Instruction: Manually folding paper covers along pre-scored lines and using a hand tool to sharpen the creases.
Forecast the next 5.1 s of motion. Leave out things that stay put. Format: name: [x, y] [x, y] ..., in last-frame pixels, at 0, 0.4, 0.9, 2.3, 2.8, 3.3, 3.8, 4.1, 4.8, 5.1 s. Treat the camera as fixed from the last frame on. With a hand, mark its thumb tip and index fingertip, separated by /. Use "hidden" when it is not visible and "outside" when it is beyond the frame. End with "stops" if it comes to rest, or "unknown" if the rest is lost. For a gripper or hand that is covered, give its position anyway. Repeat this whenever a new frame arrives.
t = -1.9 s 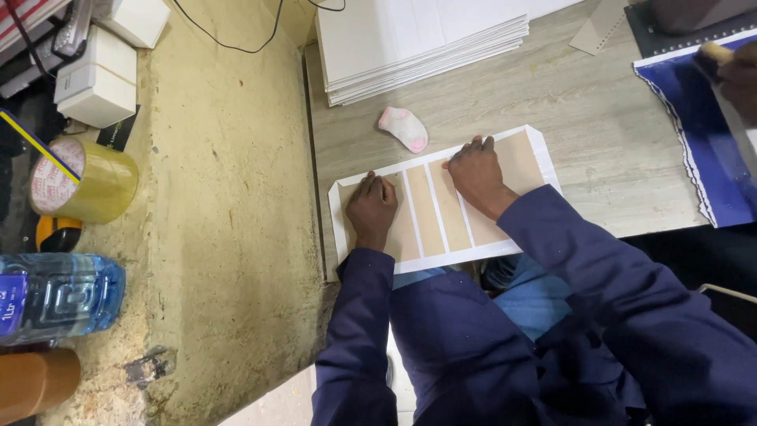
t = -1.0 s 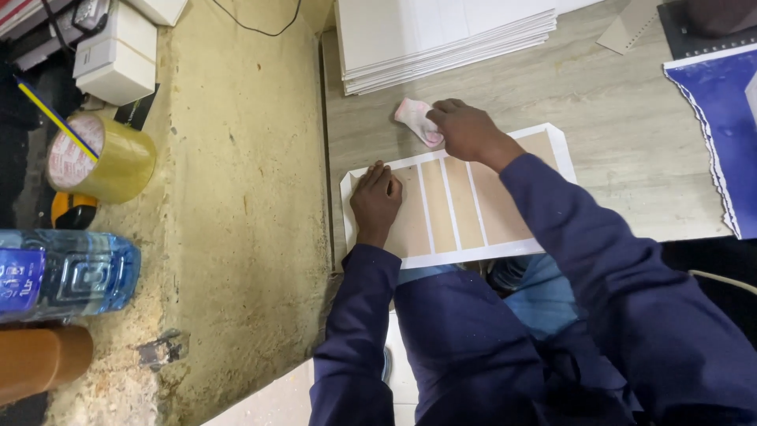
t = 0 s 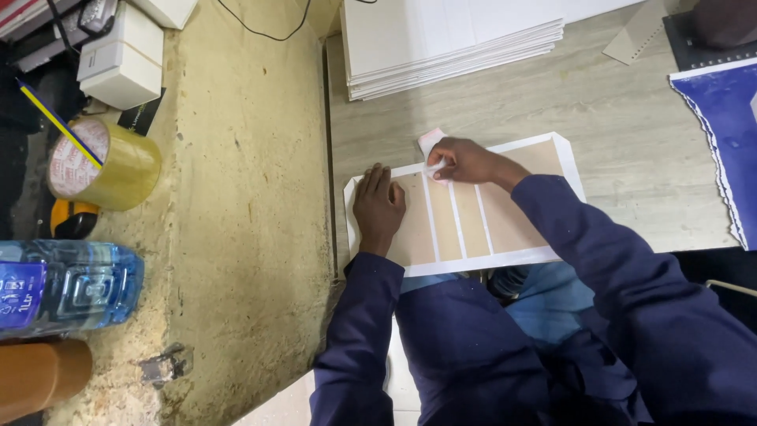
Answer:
white-bordered cardboard book cover: [466, 209] [466, 208] [466, 210] [514, 247] [531, 204] [467, 193] [464, 197] [465, 198] [465, 204] [467, 206]
small white and pink sock: [435, 151] [398, 169] [352, 179] [405, 113] stops
left hand: [394, 185]/[387, 171] [391, 183]/[391, 176] [399, 198]/[398, 211] [459, 293]/[421, 256] [419, 269]/[418, 259] [361, 179]/[359, 169] [405, 162]/[400, 155] [426, 158]/[427, 158] [445, 178]/[444, 157] [446, 179]/[450, 170]
right hand: [437, 175]/[434, 165] [407, 177]/[408, 176] [360, 188]/[361, 188] [466, 201]/[456, 187] [564, 98]/[559, 84] [534, 134]/[537, 126] [443, 174]/[454, 141] [440, 177]/[450, 147] [454, 173]/[450, 166] [449, 174]/[462, 141]

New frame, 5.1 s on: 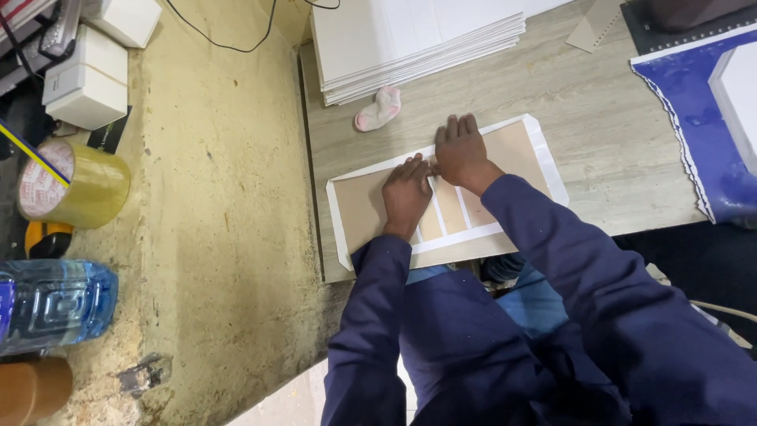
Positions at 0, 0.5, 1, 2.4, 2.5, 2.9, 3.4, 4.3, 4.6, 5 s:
small white and pink sock: [381, 110] [381, 110] [381, 110] [381, 110] [381, 110] [381, 110] [381, 110] [376, 108] [458, 129] [444, 135]
left hand: [424, 171]/[428, 162] [400, 176]/[396, 144] [400, 180]/[398, 171] [384, 184]/[376, 175] [379, 183]/[376, 177] [375, 184]/[375, 180] [375, 185]/[374, 181] [376, 184]/[377, 172] stops
right hand: [428, 166]/[439, 134] [426, 171]/[447, 151] [428, 172]/[438, 146] [449, 159]/[461, 132] [449, 158]/[469, 126] [467, 156]/[475, 139] [475, 152]/[496, 133] [374, 135]/[368, 129] [441, 149]/[444, 139] [428, 157]/[427, 157]

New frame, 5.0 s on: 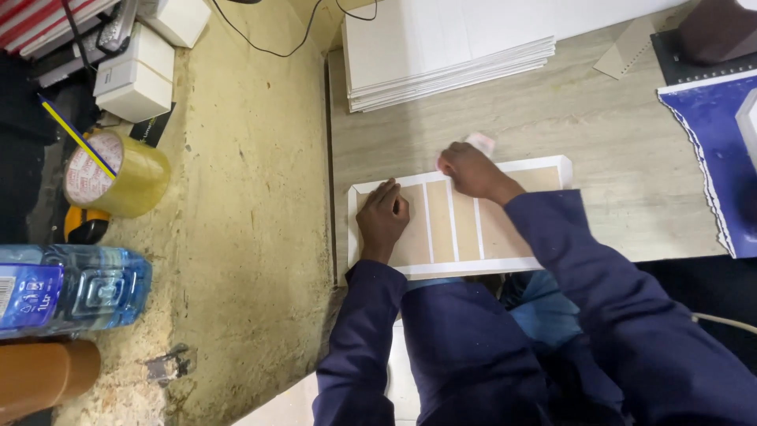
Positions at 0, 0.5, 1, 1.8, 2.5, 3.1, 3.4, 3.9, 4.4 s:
white-bordered cardboard book cover: [465, 220] [467, 218] [469, 218] [470, 222] [465, 219] [461, 257] [465, 253] [468, 260] [469, 263]
small white and pink sock: [468, 150] [459, 155] [547, 146] [373, 180] [417, 136] stops
left hand: [396, 194]/[399, 184] [403, 196]/[402, 175] [403, 198]/[399, 186] [407, 208]/[403, 218] [398, 290]/[396, 288] [395, 193]/[377, 178] [394, 179]/[394, 164] [384, 186]/[385, 179] [386, 187]/[387, 182]
right hand: [450, 170]/[450, 170] [440, 169]/[443, 164] [539, 153]/[541, 150] [363, 208]/[362, 203] [437, 175]/[443, 151] [487, 172]/[484, 155] [505, 150]/[496, 147] [492, 152]/[494, 143] [500, 155]/[492, 156]

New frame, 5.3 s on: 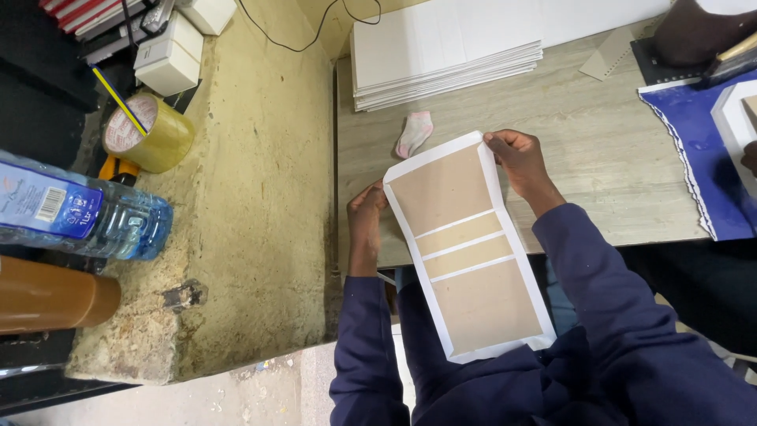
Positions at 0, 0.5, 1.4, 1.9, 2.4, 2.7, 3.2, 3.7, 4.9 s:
small white and pink sock: [414, 133] [414, 133] [414, 133] [414, 133] [414, 133] [414, 133] [431, 154] [440, 165] [399, 176]
left hand: [382, 186]/[388, 180] [397, 172]/[399, 171] [413, 190]/[413, 177] [412, 187]/[414, 177] [426, 178]/[426, 155] [435, 181]/[438, 158] [431, 181]/[440, 170] [427, 178]/[436, 169] [443, 189]/[441, 194]
right hand: [487, 137]/[485, 144] [492, 143]/[484, 146] [422, 182]/[422, 177] [439, 179]/[461, 145] [438, 176]/[463, 156] [445, 176]/[462, 164] [432, 150]/[431, 144] [448, 165]/[449, 160] [400, 176]/[405, 174]

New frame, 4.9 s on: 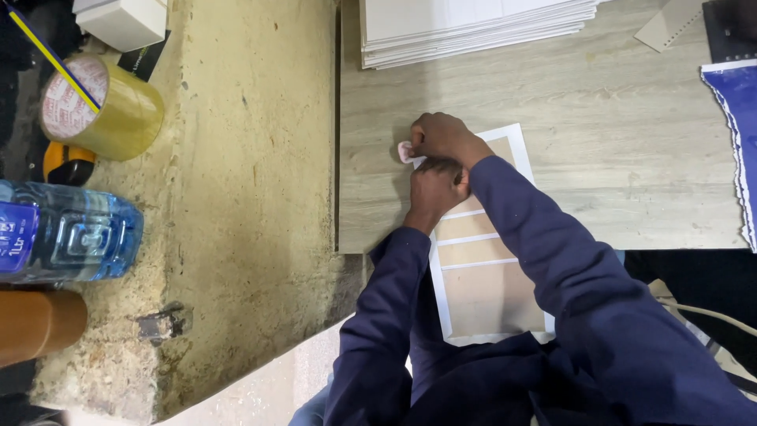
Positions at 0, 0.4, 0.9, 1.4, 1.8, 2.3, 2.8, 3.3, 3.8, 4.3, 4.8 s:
white-bordered cardboard book cover: [480, 235] [481, 233] [506, 234] [503, 244] [490, 238] [488, 240] stops
small white and pink sock: [409, 150] [425, 86] stops
left hand: [460, 172]/[457, 177] [400, 145]/[414, 146] [379, 140]/[408, 135] [389, 139]/[408, 132] [411, 137]/[413, 127] [417, 143]/[417, 137] [418, 141]/[417, 135] [414, 151]/[422, 154] [415, 148]/[419, 156] [420, 152]/[424, 150] [424, 157]/[421, 153]
right hand: [412, 152]/[417, 150] [431, 154]/[421, 153] [453, 309]/[459, 310] [583, 139]/[585, 127] [545, 134]/[538, 126] [539, 128]/[536, 123] [539, 126]/[536, 138] [535, 131]/[530, 137] [539, 129]/[533, 136] [535, 135]/[526, 144] [483, 153]/[487, 138]

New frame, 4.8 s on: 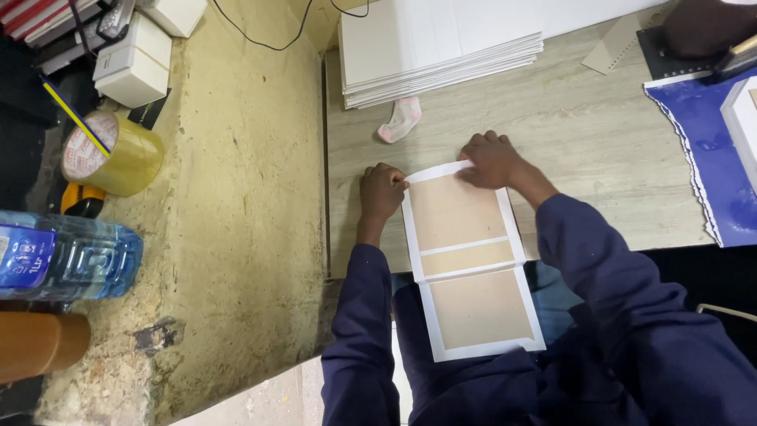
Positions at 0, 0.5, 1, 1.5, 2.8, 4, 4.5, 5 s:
small white and pink sock: [401, 120] [401, 120] [401, 120] [401, 120] [401, 120] [413, 147] [431, 161] [510, 160]
left hand: [405, 183]/[403, 180] [414, 207]/[415, 195] [423, 205]/[420, 187] [430, 200]/[425, 179] [452, 205]/[455, 196] [427, 203]/[429, 191] [436, 206]/[438, 210] [416, 225]/[417, 241]
right hand: [459, 176]/[462, 162] [422, 199]/[424, 187] [432, 200]/[436, 175] [449, 198]/[454, 181] [467, 198]/[467, 191] [410, 176]/[400, 171] [423, 191]/[422, 188] [511, 171]/[509, 166]

